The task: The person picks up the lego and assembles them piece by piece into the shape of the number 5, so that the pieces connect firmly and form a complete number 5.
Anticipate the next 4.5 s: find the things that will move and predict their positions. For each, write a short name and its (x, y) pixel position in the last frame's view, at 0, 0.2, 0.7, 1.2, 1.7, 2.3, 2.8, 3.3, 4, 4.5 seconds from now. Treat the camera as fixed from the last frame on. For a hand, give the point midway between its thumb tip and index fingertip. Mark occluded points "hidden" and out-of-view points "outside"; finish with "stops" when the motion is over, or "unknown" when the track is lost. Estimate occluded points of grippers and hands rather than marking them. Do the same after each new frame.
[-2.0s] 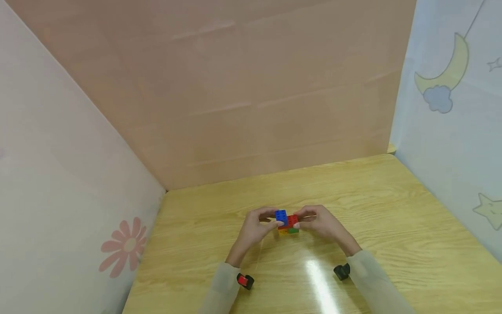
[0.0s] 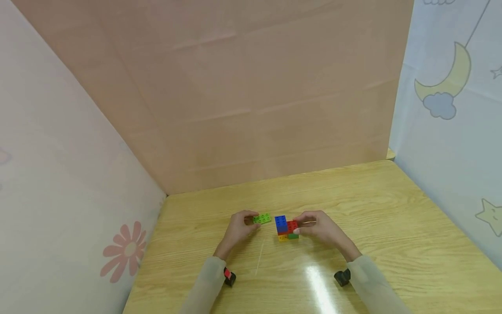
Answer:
lime green flat lego plate: (262, 219) (262, 219) (262, 220) (263, 219) (263, 218) (263, 209) (269, 206) (277, 212) (285, 217) (286, 218)
left hand: (263, 222) (263, 223) (264, 223) (264, 223) (265, 223) (264, 212) (270, 211) (278, 216) (286, 221) (287, 222)

